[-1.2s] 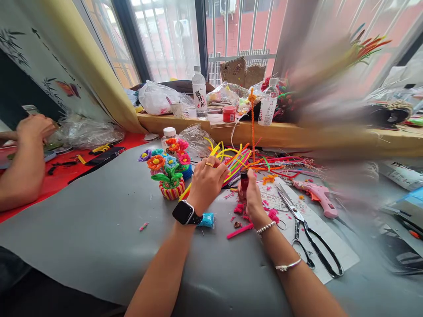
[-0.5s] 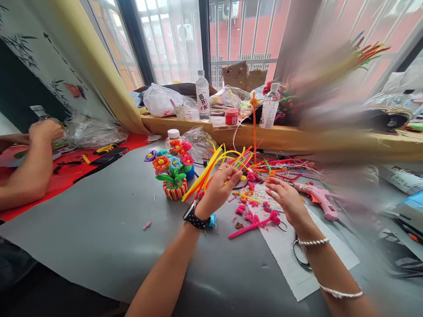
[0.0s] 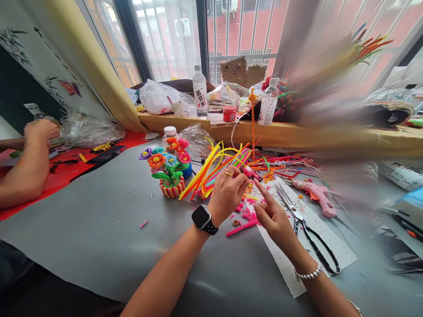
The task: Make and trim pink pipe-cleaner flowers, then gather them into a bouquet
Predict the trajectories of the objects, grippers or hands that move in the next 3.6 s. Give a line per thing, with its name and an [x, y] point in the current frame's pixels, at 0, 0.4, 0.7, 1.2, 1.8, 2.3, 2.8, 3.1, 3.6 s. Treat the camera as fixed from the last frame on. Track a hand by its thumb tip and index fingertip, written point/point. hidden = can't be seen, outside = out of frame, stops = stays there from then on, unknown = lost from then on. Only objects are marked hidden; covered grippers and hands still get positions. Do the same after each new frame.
pink hot glue gun: [317, 193] [317, 193] [317, 193] [317, 193] [317, 193] [317, 193] [318, 190] [317, 189] [329, 181]
pink pipe-cleaner flower: [250, 225] [250, 225] [250, 225] [250, 225] [269, 214] [271, 213] [260, 185] [251, 180] [249, 181]
small yellow pipe-cleaner piece: [251, 182] [250, 182] [250, 182] [259, 193] [285, 190] [285, 212] stops
left hand: [249, 182]/[246, 184] [249, 182]/[246, 186] [249, 182]/[246, 185] [257, 190]/[254, 192] [271, 216]/[262, 204] [268, 217]/[262, 215] [260, 193]/[258, 190] [256, 186]/[253, 183] [257, 188]/[253, 183]
right hand: [255, 206]/[255, 182] [255, 207]/[254, 183] [254, 206]/[253, 184] [262, 195]/[258, 196] [286, 193]/[285, 193] [285, 210]/[285, 214] [314, 195]/[328, 195] [324, 198]/[325, 201] [332, 191]/[325, 190]

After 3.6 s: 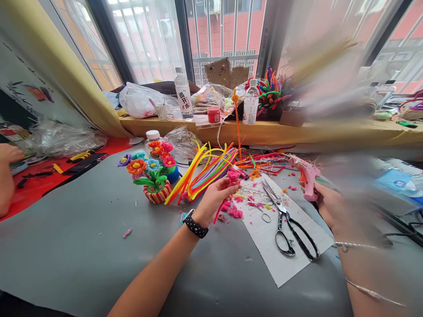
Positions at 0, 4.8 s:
pink pipe-cleaner flower: [231, 180] [240, 184]

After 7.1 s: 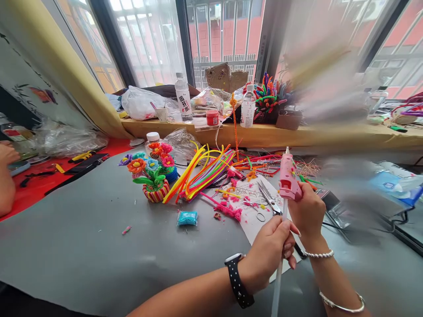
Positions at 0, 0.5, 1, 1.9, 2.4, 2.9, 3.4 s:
pink hot glue gun: [288, 176] [287, 176] [289, 176] [285, 176] [282, 177] [279, 178] [277, 180]
translucent glue stick: [280, 262] [272, 262] [264, 258] [268, 258] [268, 259] [265, 259] [276, 256]
left hand: [294, 220]/[298, 233] [286, 216]/[291, 234] [283, 215]/[288, 227] [282, 208]/[279, 221] [280, 208]/[278, 219] [272, 204]/[273, 212] [278, 201]/[287, 211]
right hand: [285, 187]/[292, 190] [292, 188]/[294, 192] [294, 188]/[297, 194] [286, 188]/[293, 192] [285, 187]/[291, 196] [281, 188]/[289, 196] [278, 189]/[287, 200]

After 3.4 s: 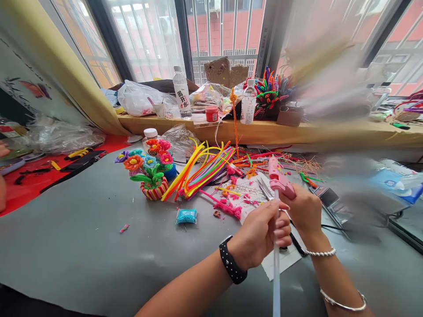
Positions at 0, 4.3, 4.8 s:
pink pipe-cleaner flower: [226, 207] [237, 179] [236, 179]
left hand: [280, 200]/[289, 210] [234, 181]/[237, 179] [235, 182]/[236, 180]

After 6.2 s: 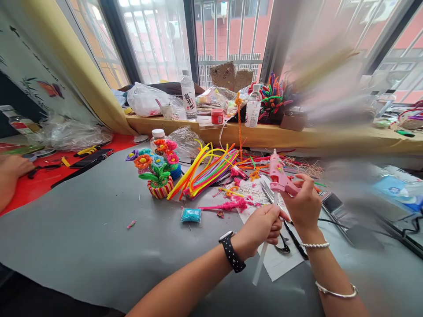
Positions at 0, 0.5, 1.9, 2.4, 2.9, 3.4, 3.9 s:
pink hot glue gun: [278, 174] [282, 175] [279, 180] [277, 182] [278, 181] [272, 181] [272, 181]
translucent glue stick: [266, 242] [256, 237] [253, 238] [251, 246] [253, 249] [251, 248] [251, 246]
left hand: [282, 207]/[288, 221] [272, 199]/[276, 210] [271, 199]/[276, 209] [268, 201]/[275, 211] [268, 201]/[270, 210] [265, 198]/[265, 204] [264, 197]/[265, 204]
right hand: [285, 184]/[295, 175] [281, 186]/[288, 198] [283, 193]/[286, 183] [281, 197]/[284, 187] [281, 193]/[284, 184] [274, 190]/[278, 182] [274, 191]/[278, 182]

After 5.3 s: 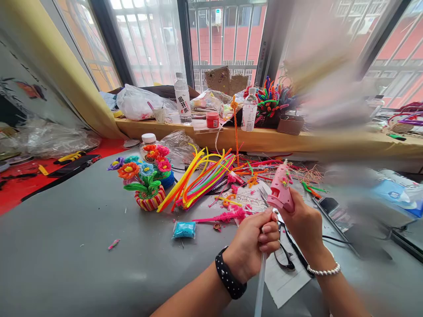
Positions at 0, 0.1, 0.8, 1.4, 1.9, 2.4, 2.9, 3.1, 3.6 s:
pink hot glue gun: [280, 188] [277, 188] [276, 189] [274, 190] [282, 190] [290, 186] [280, 186] stops
translucent glue stick: [263, 267] [263, 268] [262, 262] [260, 263] [264, 258] [332, 213] [338, 183] [338, 184] [341, 186]
pink pipe-cleaner flower: [228, 216] [228, 216] [228, 216] [228, 216] [228, 216] [237, 215] stops
left hand: [271, 211]/[274, 220] [271, 209]/[273, 218] [267, 208]/[271, 216] [266, 207]/[271, 215] [274, 204]/[287, 217] [241, 224]/[240, 212] [232, 213]/[234, 217] [231, 210]/[233, 215] [232, 209]/[236, 214]
right hand: [281, 200]/[285, 189] [279, 200]/[282, 190] [277, 200]/[280, 190] [277, 202]/[279, 190] [278, 199]/[284, 190] [283, 196]/[289, 199] [286, 195]/[284, 198] stops

